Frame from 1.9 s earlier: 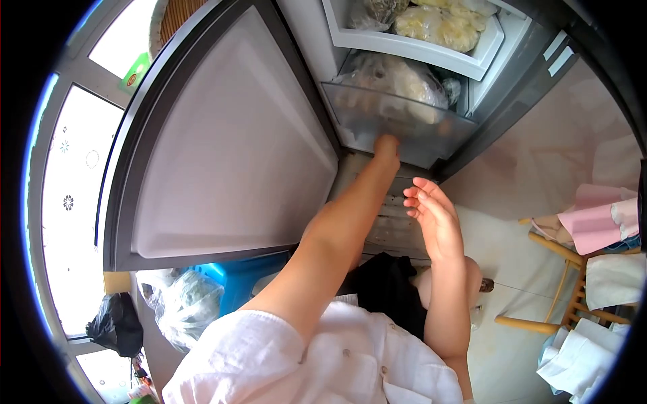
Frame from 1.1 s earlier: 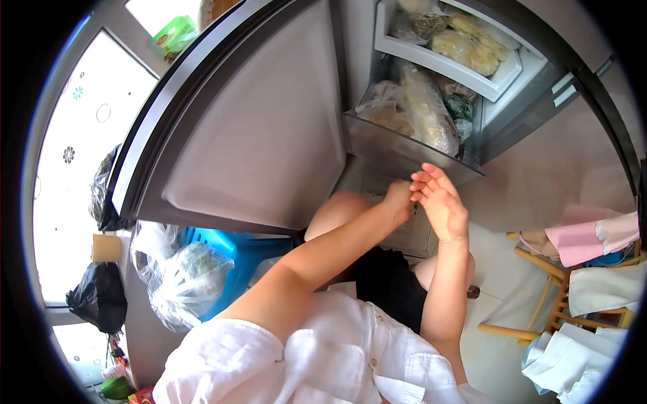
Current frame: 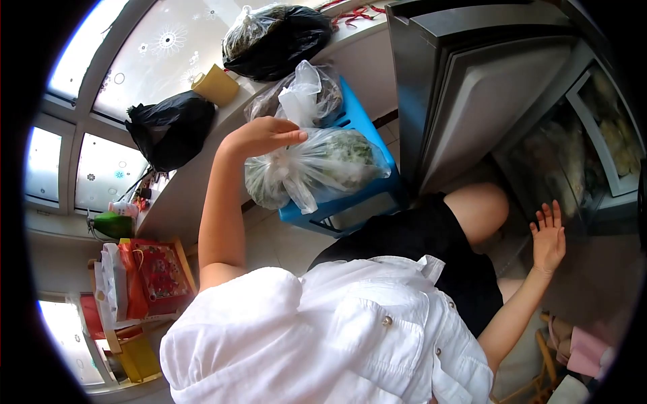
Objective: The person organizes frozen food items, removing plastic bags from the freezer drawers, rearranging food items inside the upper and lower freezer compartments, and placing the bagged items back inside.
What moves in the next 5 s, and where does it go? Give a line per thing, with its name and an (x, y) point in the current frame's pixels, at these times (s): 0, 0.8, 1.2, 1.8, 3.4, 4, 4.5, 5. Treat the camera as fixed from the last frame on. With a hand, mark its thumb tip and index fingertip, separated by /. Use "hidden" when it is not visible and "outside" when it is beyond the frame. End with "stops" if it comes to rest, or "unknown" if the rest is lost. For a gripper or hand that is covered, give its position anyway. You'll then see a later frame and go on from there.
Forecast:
left hand: (302, 143)/(295, 132) (280, 197)/(296, 137) (275, 197)/(285, 143) (277, 192)/(285, 147) unknown

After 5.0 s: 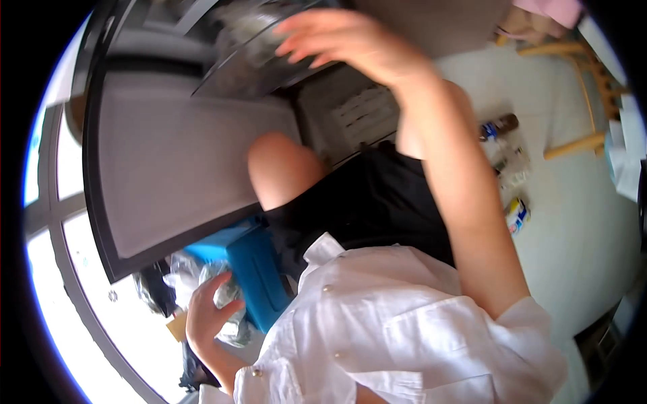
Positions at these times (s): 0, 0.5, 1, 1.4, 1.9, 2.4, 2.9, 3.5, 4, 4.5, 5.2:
long clear bag of pale frozen food: (248, 22) (248, 22) (248, 22) (248, 22) (248, 22) (248, 22) (246, 13) (253, 19) (253, 19) (261, 23) (246, 20)
left hand: (240, 305)/(227, 277) (235, 289)/(221, 265) (251, 275)/(239, 243) (303, 150)/(299, 128) (361, 94)/(362, 85) (325, 76)/(336, 71) (251, 28)/(234, 14) (235, 32)/(224, 25) (231, 36)/(225, 31) (229, 37)/(223, 33) (230, 38)/(228, 36)
right hand: (300, 42)/(280, 34) (344, 12)/(319, 9) (311, 23)/(298, 21) (302, 30)/(291, 19) (237, 12)/outside (249, 14)/(286, 12) outside/(262, 4) outside (321, 14)/(326, 12) (342, 36)/(351, 37) (246, 11)/(272, 30)

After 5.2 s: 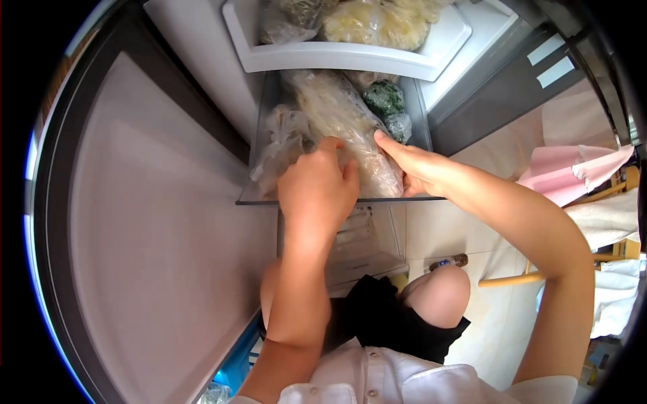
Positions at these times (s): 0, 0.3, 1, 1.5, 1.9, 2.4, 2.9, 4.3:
long clear bag of pale frozen food: (346, 126) (344, 124) (347, 124) (332, 120) (315, 118) (322, 119) stops
small frosty wrapped ball of greens: (398, 126) (398, 126) (398, 126) (398, 126) (398, 126) (398, 126) (398, 126) (395, 185)
left hand: (348, 166)/(336, 151) (365, 180)/(339, 155) (258, 157)/(242, 121) (368, 153)/(288, 126) (374, 145)/(283, 111) (371, 144)/(290, 113) stops
right hand: (373, 134)/(368, 164) (376, 134)/(364, 153) (409, 102)/(373, 141) (396, 84)/(362, 143) (404, 124)/(376, 143) (398, 139)/(386, 125) (396, 137)/(385, 113) (409, 186)/(394, 172)

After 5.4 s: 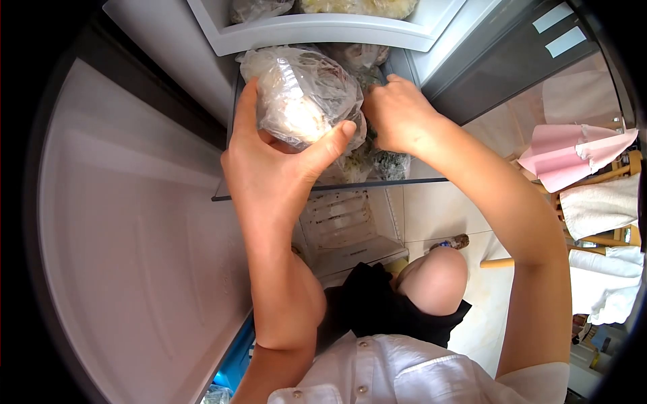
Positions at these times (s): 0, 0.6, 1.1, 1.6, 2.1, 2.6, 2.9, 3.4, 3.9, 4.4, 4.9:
long clear bag of pale frozen food: (303, 96) (334, 90) (332, 102) (333, 108) (329, 107) (330, 96) stops
wrapped ball of dark green vegetables: hidden hidden hidden hidden hidden (378, 91) (374, 88) (373, 85) (373, 84) (372, 71) (274, 159)
left hand: (346, 122)/(266, 85) (402, 145)/(296, 97) (388, 158)/(315, 132) (381, 166)/(311, 115) (381, 163)/(299, 115) (358, 151)/(321, 105) (387, 159)/(372, 127) (384, 161)/(366, 130) (376, 162)/(365, 136) (373, 151)/(355, 141) (103, 190)/(154, 168)
right hand: (382, 132)/(379, 118) (386, 131)/(380, 88) (386, 115)/(381, 92) (383, 109)/(371, 87) (386, 107)/(371, 76) (393, 95)/(369, 66) (396, 99)/(372, 69) (386, 95)/(375, 65) (384, 87)/(368, 63) (359, 79)/(372, 55) (283, 168)/(245, 131)

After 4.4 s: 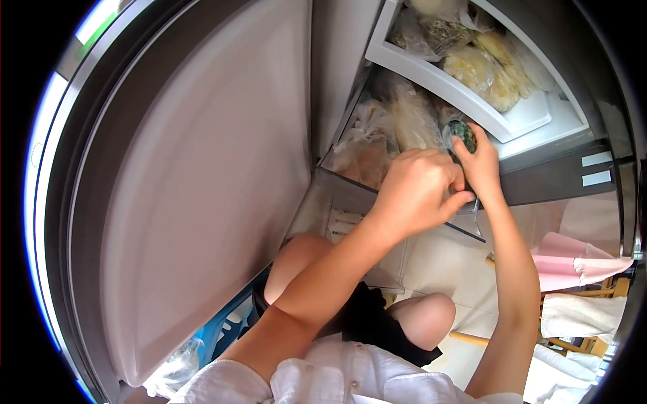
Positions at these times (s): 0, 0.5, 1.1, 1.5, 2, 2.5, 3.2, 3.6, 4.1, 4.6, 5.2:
wrapped ball of dark green vegetables: (460, 137) (378, 164) (402, 183) (398, 183) (410, 182) stops
knotted clear bag of green vegetable balls: (177, 369) (177, 369) (177, 369) (177, 369) (177, 369) (177, 369) (177, 369) (177, 369) (168, 390) (163, 390) (144, 386)
left hand: (457, 195)/(449, 184) (276, 92)/(328, 113) (295, 81)/(337, 109) (313, 78)/(350, 109) (321, 82)/(357, 112) (354, 90)/(391, 122) outside outside/(136, 392) outside/(138, 377) outside/(132, 387) outside/(122, 395)
right hand: (454, 141)/(467, 127) (395, 175)/(381, 133) (421, 196)/(386, 158) (417, 198)/(389, 154) (485, 157)/(483, 122) (497, 184)/(507, 159) (347, 384)/(335, 384) outside outside outside outside

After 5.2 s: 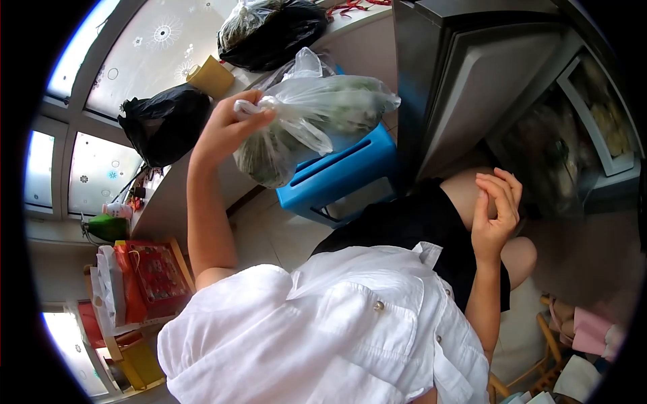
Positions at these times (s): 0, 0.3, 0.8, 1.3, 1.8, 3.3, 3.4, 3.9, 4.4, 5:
knotted clear bag of green vegetable balls: (308, 126) (318, 137) stops
left hand: (273, 113)/(271, 109) (292, 120)/(285, 110) (293, 139)/(285, 106) (291, 106)/(297, 90) (289, 103)/(298, 76) (341, 50)/(340, 49) (320, 34)/(319, 32) (204, 176)/(199, 180) (230, 107)/(226, 81) (244, 101)/(231, 72)
right hand: (485, 189)/(480, 182) (490, 192)/(486, 185) (485, 188)/(481, 182) (490, 189)/(485, 181) (499, 195)/(498, 188) (498, 195)/(496, 187) (504, 194)/(502, 186) (567, 219)/(569, 212) (560, 222)/(565, 213) (555, 220)/(560, 209)

